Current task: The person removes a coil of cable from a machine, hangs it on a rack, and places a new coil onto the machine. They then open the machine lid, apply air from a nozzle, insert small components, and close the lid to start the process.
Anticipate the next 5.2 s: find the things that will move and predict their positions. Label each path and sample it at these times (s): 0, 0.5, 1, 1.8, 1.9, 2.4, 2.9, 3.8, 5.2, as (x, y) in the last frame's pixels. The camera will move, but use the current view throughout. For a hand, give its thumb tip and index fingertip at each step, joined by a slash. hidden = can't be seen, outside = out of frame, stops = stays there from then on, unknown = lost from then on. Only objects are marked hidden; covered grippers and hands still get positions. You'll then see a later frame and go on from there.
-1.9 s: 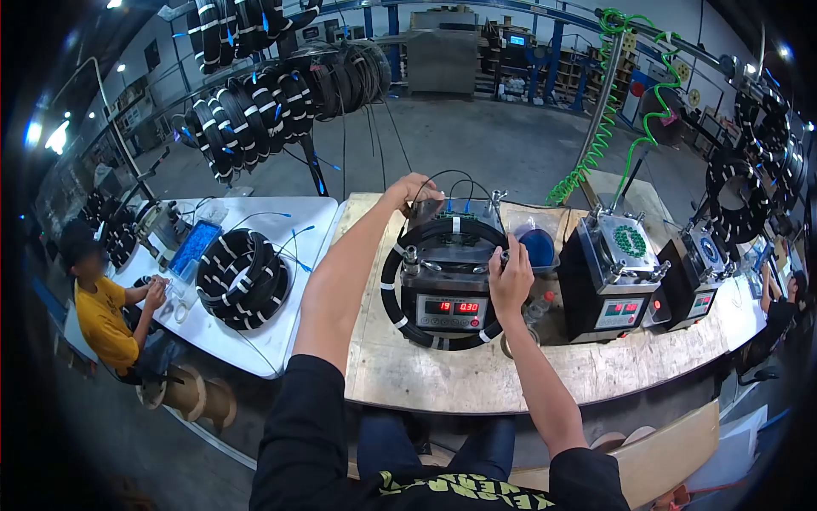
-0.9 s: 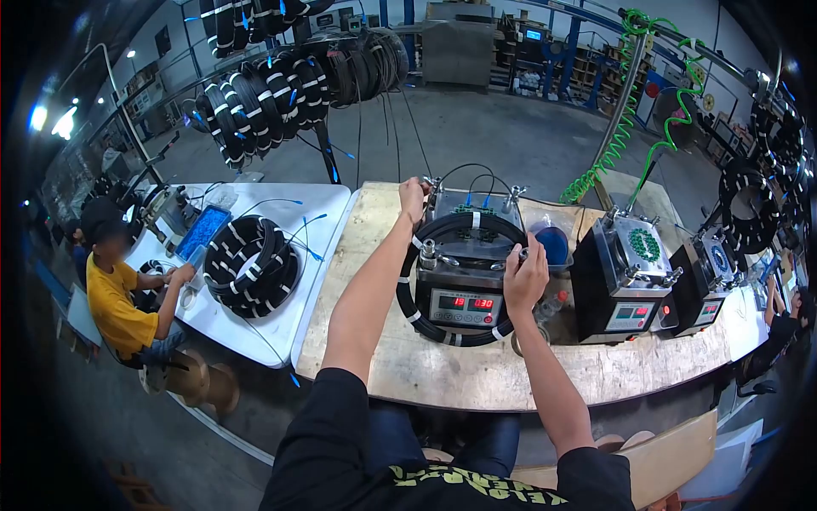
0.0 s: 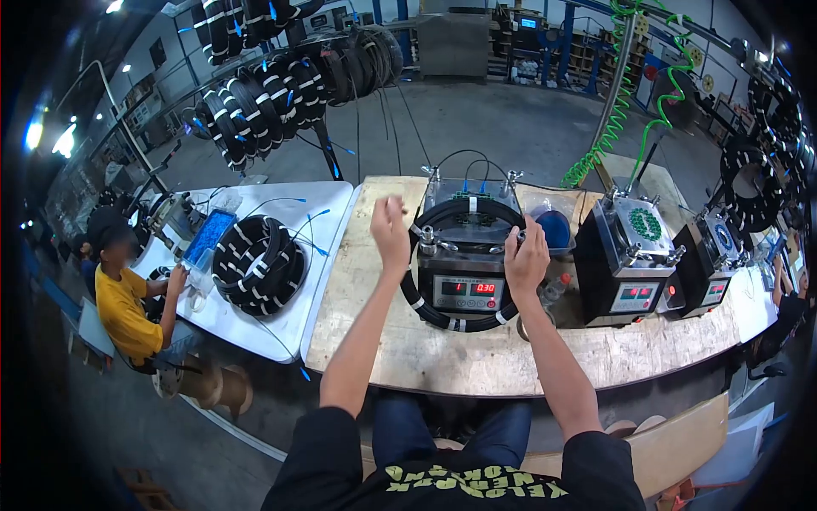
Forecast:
left hand: (397, 202)/(401, 200) (453, 260)/(436, 251) (412, 243)/(408, 237) (412, 248)/(409, 246) (412, 248)/(409, 246) (413, 237)/(410, 234) (414, 236)/(413, 229) (416, 237)/(413, 231) (419, 282)/(404, 275)
right hand: (515, 229)/(526, 215) (510, 231)/(527, 209) (514, 230)/(529, 209) (515, 232)/(530, 213) (514, 231)/(529, 213) (486, 248)/(532, 217) (532, 256)/(531, 230) (542, 244)/(544, 229) (487, 306)/(516, 283)

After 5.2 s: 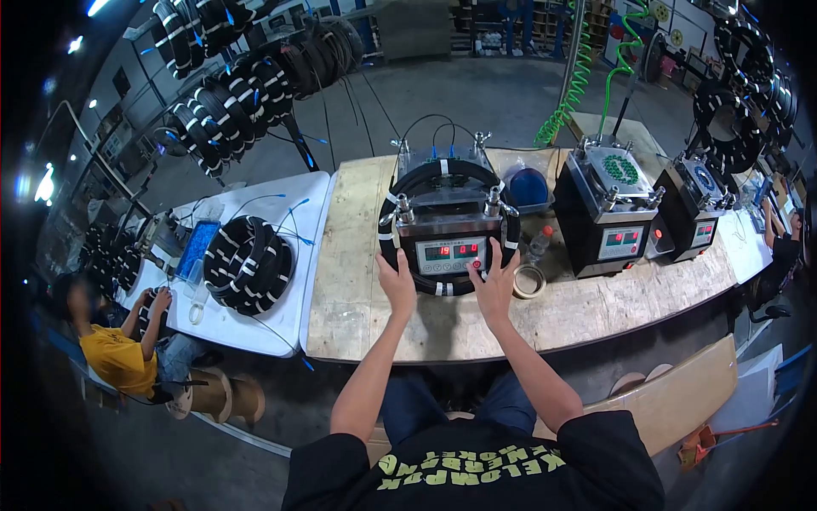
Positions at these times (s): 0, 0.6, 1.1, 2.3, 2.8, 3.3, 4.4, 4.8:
left hand: (402, 251)/(387, 248) (395, 216)/(390, 216) (392, 216)/(389, 217) (396, 140)/(403, 147) (403, 169)/(402, 163) (379, 212)/(383, 198) (392, 226)/(384, 232) (391, 226)/(387, 232)
right hand: (472, 266)/(496, 239) (505, 207)/(509, 205) (505, 200)/(512, 210) (492, 134)/(486, 141) (480, 166)/(485, 152) (510, 193)/(506, 184) (509, 219)/(517, 204) (508, 219)/(515, 216)

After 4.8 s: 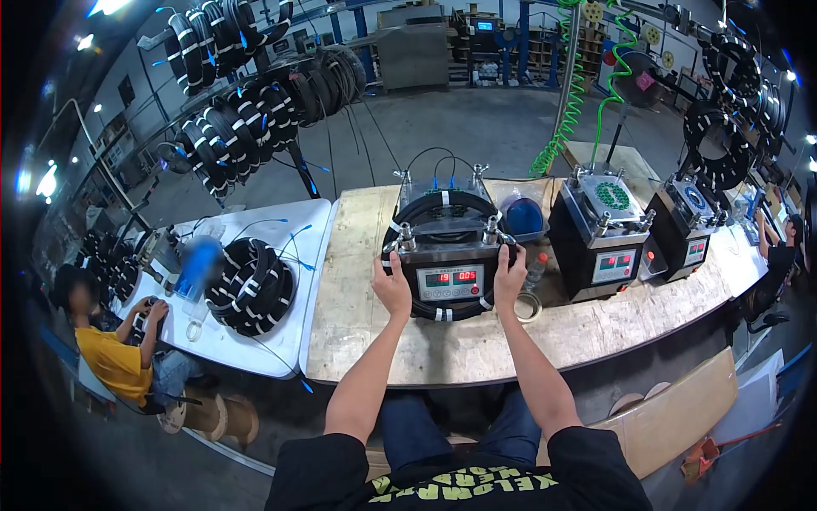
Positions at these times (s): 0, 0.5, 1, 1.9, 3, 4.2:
left hand: (393, 253)/(389, 259) (405, 285)/(394, 286) (407, 286)/(398, 285) (390, 260)/(384, 249) (383, 224)/(396, 248) (389, 228)/(391, 218)
right hand: (505, 246)/(511, 244) (504, 269)/(509, 268) (503, 270)/(507, 267) (516, 224)/(506, 239) (507, 217)/(502, 223) (501, 205)/(495, 209)

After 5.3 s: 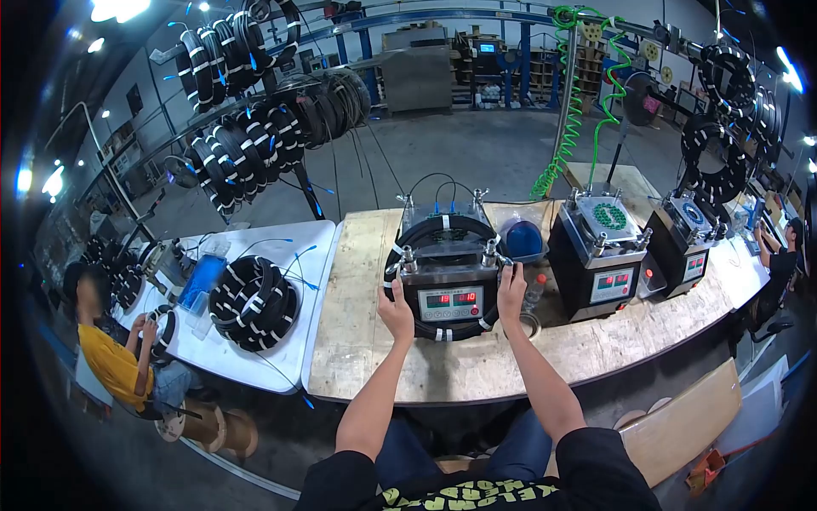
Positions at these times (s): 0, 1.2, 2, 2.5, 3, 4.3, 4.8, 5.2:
left hand: (396, 281)/(394, 286) (384, 281)/(394, 282) (381, 254)/(392, 258) (424, 229)/(416, 231) (410, 239)/(400, 220) (400, 259)/(393, 257) (396, 273)/(388, 278) (400, 286)/(391, 287)
right hand: (509, 264)/(506, 268) (514, 257)/(505, 264) (507, 238)/(499, 255) (466, 229)/(469, 228) (480, 232)/(485, 222) (501, 253)/(509, 246) (503, 268)/(513, 256) (503, 278)/(517, 264)

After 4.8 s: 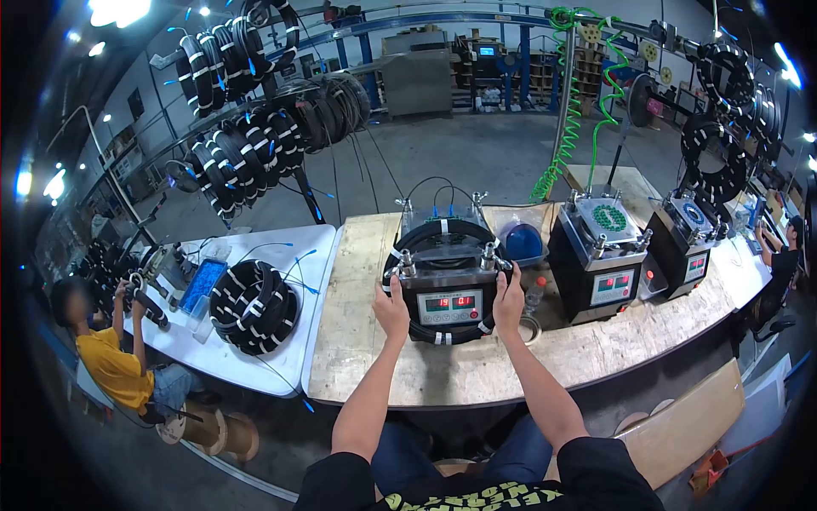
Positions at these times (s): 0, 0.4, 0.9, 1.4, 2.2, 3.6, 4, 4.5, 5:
left hand: (395, 277)/(387, 282) (398, 289)/(390, 291) (414, 311)/(393, 302) (401, 303)/(398, 303) (383, 260)/(394, 280) (422, 246)/(419, 223) (416, 252)/(408, 235) (414, 256)/(387, 243) (405, 264)/(391, 261)
right hand: (502, 271)/(512, 259) (502, 281)/(516, 267) (481, 318)/(516, 293) (489, 307)/(515, 292) (513, 248)/(504, 275) (467, 232)/(485, 210) (482, 248)/(483, 226) (486, 255)/(503, 243) (490, 255)/(503, 245)

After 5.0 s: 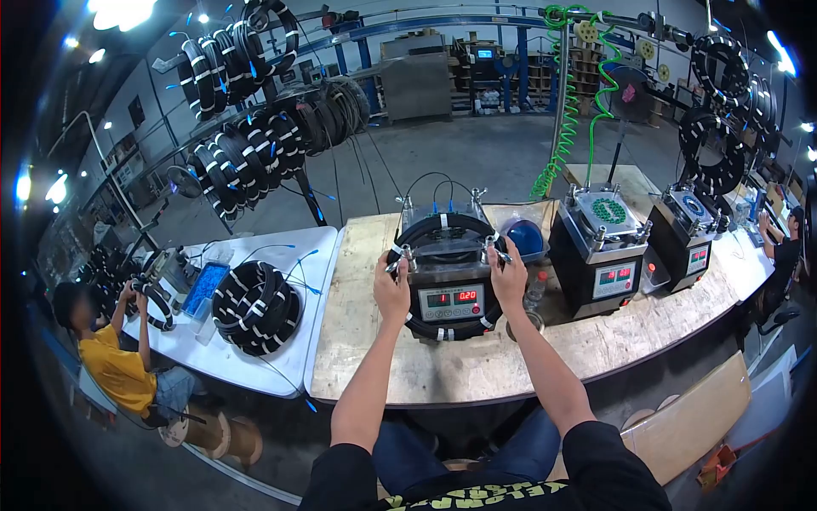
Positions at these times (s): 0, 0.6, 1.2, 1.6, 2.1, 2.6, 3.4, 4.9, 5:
left hand: (406, 258)/(392, 256) (394, 275)/(394, 283) (396, 291)/(392, 294) (408, 306)/(395, 303) (408, 305)/(393, 302) (382, 280)/(394, 290) (388, 251)/(393, 261) (402, 236)/(403, 229) (399, 239)/(403, 241)
right hand: (490, 248)/(503, 239) (504, 266)/(512, 254) (503, 281)/(514, 273) (504, 281)/(515, 272) (512, 241)/(505, 260) (517, 244)/(506, 263) (492, 218)/(491, 223) (482, 218)/(487, 224) (492, 226)/(493, 238)

